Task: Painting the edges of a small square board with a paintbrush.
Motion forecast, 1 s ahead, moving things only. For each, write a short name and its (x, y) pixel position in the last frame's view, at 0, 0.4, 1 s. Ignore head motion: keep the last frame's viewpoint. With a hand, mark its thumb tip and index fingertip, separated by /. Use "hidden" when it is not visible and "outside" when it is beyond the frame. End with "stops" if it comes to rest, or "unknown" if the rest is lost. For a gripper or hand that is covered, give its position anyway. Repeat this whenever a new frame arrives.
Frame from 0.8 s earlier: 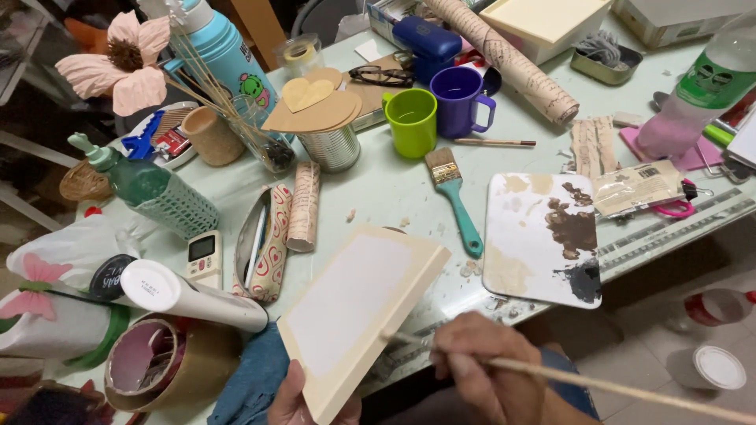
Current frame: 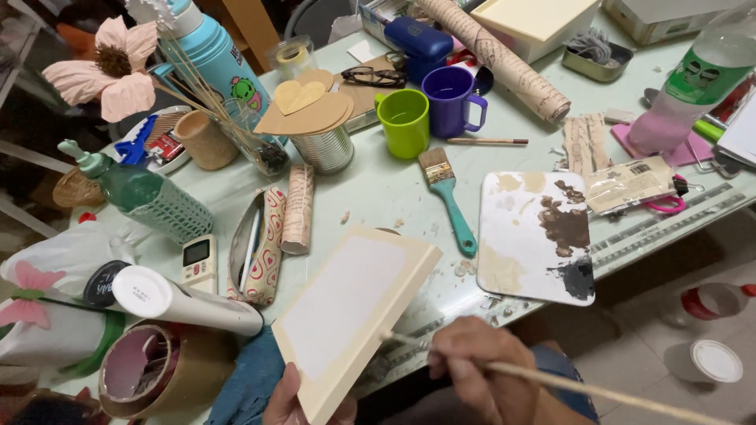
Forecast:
long thin wooden paintbrush: (553, 380) (590, 289) (536, 266)
left hand: (292, 366)/(326, 336) (290, 369)/(334, 345) (284, 367)/(339, 347)
right hand: (456, 360)/(444, 348) (514, 268)/(506, 262) (497, 270)/(495, 265)

